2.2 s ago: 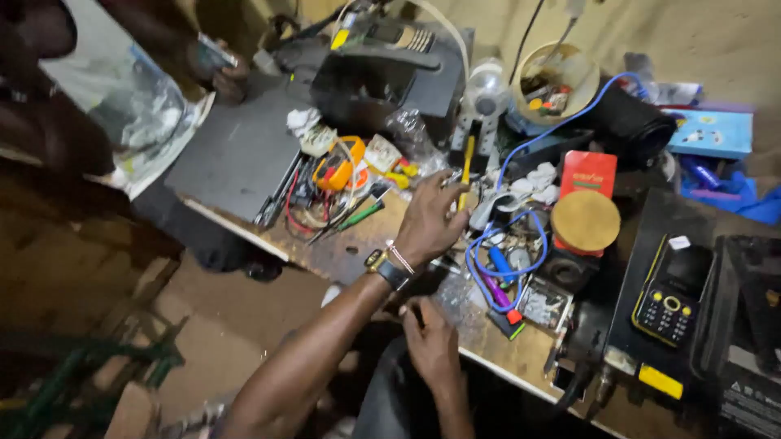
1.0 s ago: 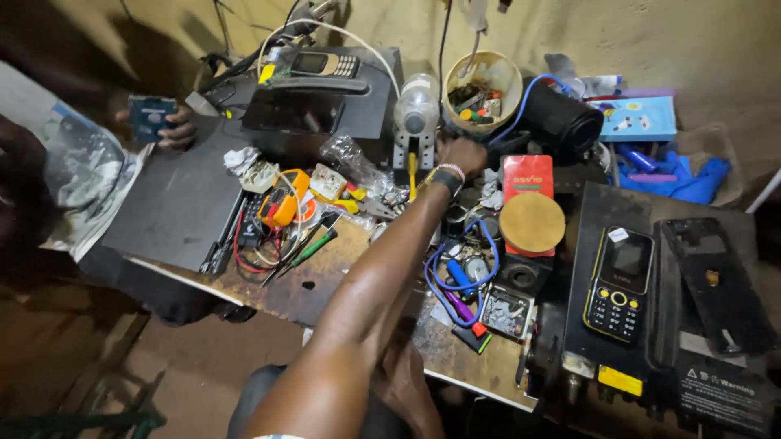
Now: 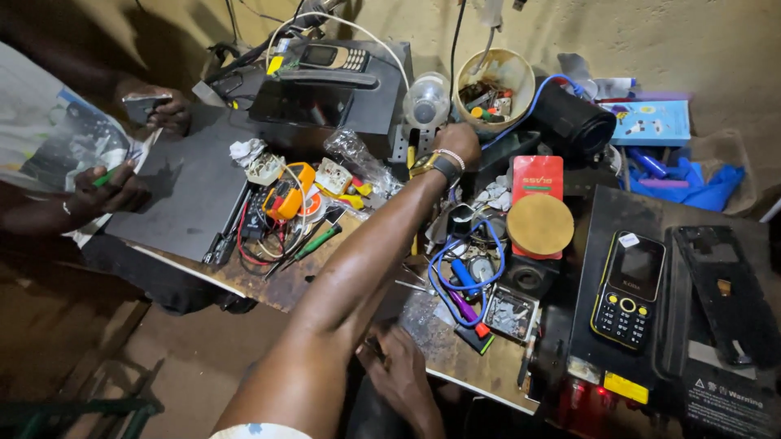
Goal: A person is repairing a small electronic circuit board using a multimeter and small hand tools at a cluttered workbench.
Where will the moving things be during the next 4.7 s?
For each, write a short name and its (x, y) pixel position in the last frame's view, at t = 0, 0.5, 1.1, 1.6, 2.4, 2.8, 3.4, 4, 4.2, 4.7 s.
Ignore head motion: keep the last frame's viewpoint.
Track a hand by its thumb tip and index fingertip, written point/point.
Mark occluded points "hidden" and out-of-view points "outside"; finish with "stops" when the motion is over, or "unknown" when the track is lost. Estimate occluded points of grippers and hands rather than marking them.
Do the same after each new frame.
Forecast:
left hand: (471, 145)/(469, 146) (472, 167)/(470, 159) (471, 162)/(470, 161) (470, 149)/(467, 150) (465, 144)/(461, 146) (460, 169)/(470, 159) (369, 282)/(364, 276) (357, 287)/(363, 277) (362, 289)/(367, 278) (367, 288)/(368, 282)
right hand: (359, 346)/(367, 336) (359, 346)/(368, 327) (362, 349)/(369, 330) (363, 346)/(371, 343) (360, 349)/(360, 335) (355, 350)/(354, 333) (393, 313)/(404, 296) (391, 314)/(396, 306) (390, 308)/(393, 306) (401, 311)/(399, 300)

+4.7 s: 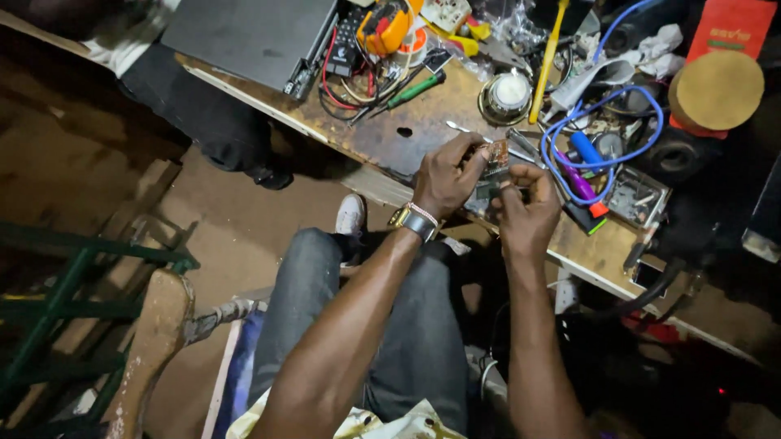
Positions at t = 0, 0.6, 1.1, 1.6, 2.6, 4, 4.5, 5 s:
small brown circuit board: (494, 155) (490, 154) (495, 150) (490, 149) (492, 144) (487, 154) (485, 170) (492, 164)
right hand: (509, 184)/(511, 171) (501, 179)/(506, 171) (511, 178)/(517, 168) (499, 178)/(511, 161) (497, 176)/(515, 153) (507, 174)/(513, 164) (515, 172)/(515, 163) (519, 170)/(519, 156)

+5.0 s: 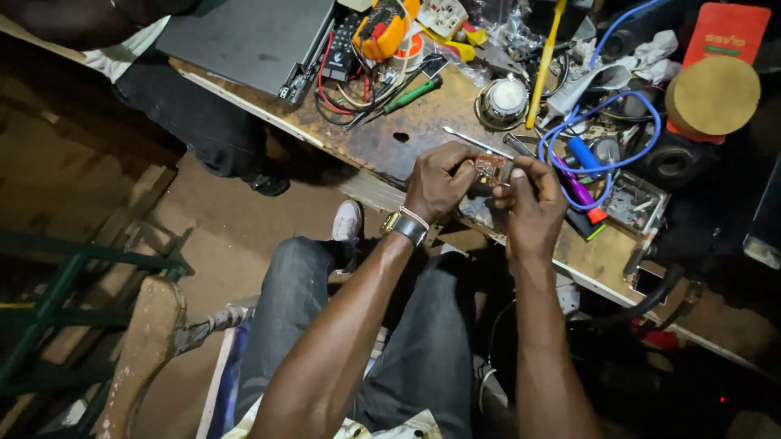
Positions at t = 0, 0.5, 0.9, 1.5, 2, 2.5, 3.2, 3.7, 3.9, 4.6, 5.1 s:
left hand: (470, 161)/(482, 155) (470, 158)/(482, 157) (470, 157)/(482, 154) (478, 150)/(492, 136) (476, 159)/(495, 136) (481, 160)/(492, 144) (481, 158)/(490, 149) (478, 173)/(487, 133) (484, 173)/(495, 148) (493, 178)/(503, 151) (494, 181)/(503, 152)
right hand: (518, 175)/(518, 162) (517, 175)/(515, 162) (519, 172)/(520, 160) (525, 172)/(525, 157) (518, 173)/(520, 159) (524, 166)/(518, 156) (497, 171)/(494, 162) (495, 173)/(494, 162) (494, 175)/(497, 158) (498, 177)/(499, 162) (499, 178)/(497, 166)

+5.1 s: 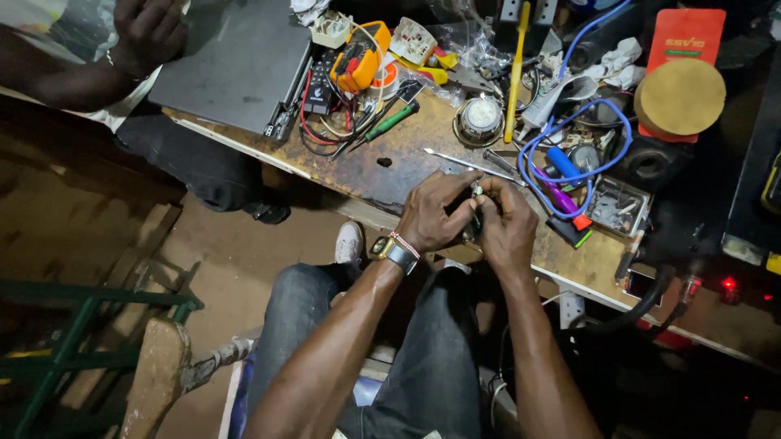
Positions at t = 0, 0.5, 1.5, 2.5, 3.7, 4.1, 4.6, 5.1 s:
small brown circuit board: (475, 190) (468, 181) (447, 180) (441, 181) (454, 171) (459, 172) (459, 170) (465, 178)
thin silver screwdriver: (470, 166) (470, 166) (472, 182) (503, 184) (491, 182) (486, 184) (484, 179) (500, 194)
left hand: (477, 200)/(483, 171) (467, 186)/(465, 165) (439, 178)/(449, 174) (430, 171)/(445, 168) (442, 183)/(457, 165) (445, 183)/(456, 168) (443, 181)/(455, 163) (453, 191)/(463, 177)
right hand: (483, 196)/(480, 185) (487, 192)/(480, 178) (476, 204)/(486, 201) (506, 190)/(499, 190) (493, 190)/(483, 183) (492, 191)/(486, 168) (491, 189)/(483, 170) (505, 201)/(504, 180)

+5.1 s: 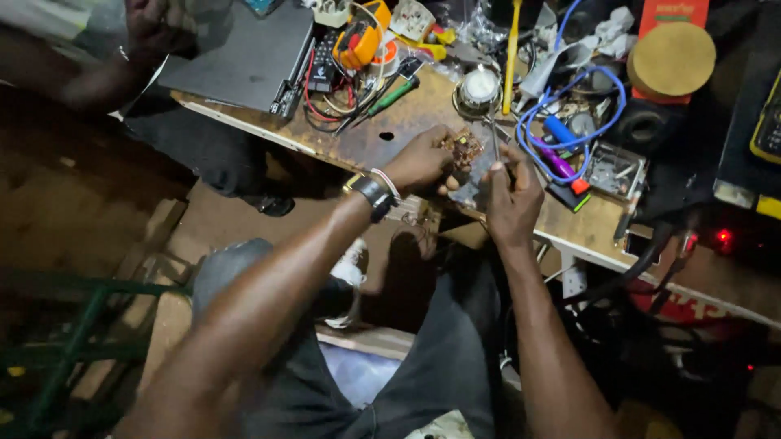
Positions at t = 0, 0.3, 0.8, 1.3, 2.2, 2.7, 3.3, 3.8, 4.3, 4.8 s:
small brown circuit board: (464, 149) (436, 146) (425, 158) (423, 147) (428, 151) stops
thin silver screwdriver: (497, 149) (474, 165) (447, 166) stops
left hand: (453, 161)/(462, 148) (426, 156)/(432, 152) (417, 151)/(423, 143) (422, 141)/(431, 136) (423, 149)/(444, 141) (433, 170)/(444, 165) stops
right hand: (503, 166)/(501, 146) (484, 186)/(479, 155) (468, 193)/(454, 165) (469, 197)/(460, 176) (471, 199)/(463, 175) (470, 195)/(459, 174) stops

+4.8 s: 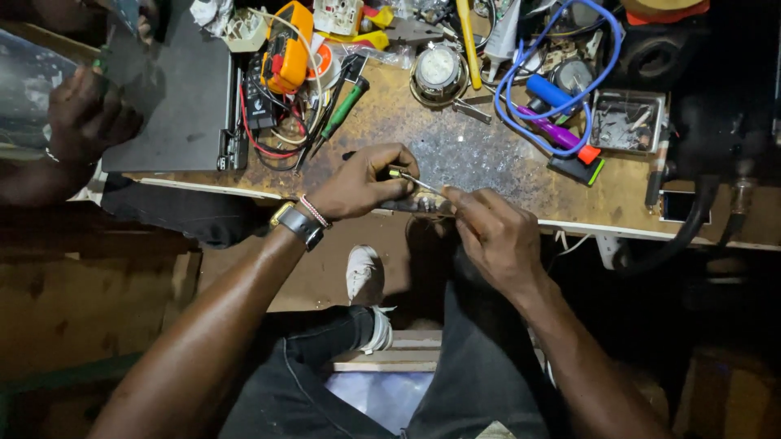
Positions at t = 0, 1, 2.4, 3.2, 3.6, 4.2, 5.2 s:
small brown circuit board: (395, 172) (396, 180) (400, 183) (401, 188) (408, 191) (413, 194) (417, 187)
thin silver screwdriver: (428, 187) (431, 194) (434, 195) (431, 196) (439, 197) (444, 201) (445, 194)
left hand: (414, 181)/(418, 173) (408, 191)/(416, 184) (410, 193)/(420, 186) (420, 200)/(418, 194) (424, 202)/(422, 197) (427, 206)/(423, 201) (441, 198)/(431, 186)
right hand: (457, 211)/(444, 194) (461, 214)/(441, 199) (454, 208)/(444, 199) (446, 203)/(470, 215) (459, 198)/(484, 219) (459, 198)/(491, 221) (466, 193)/(486, 215)

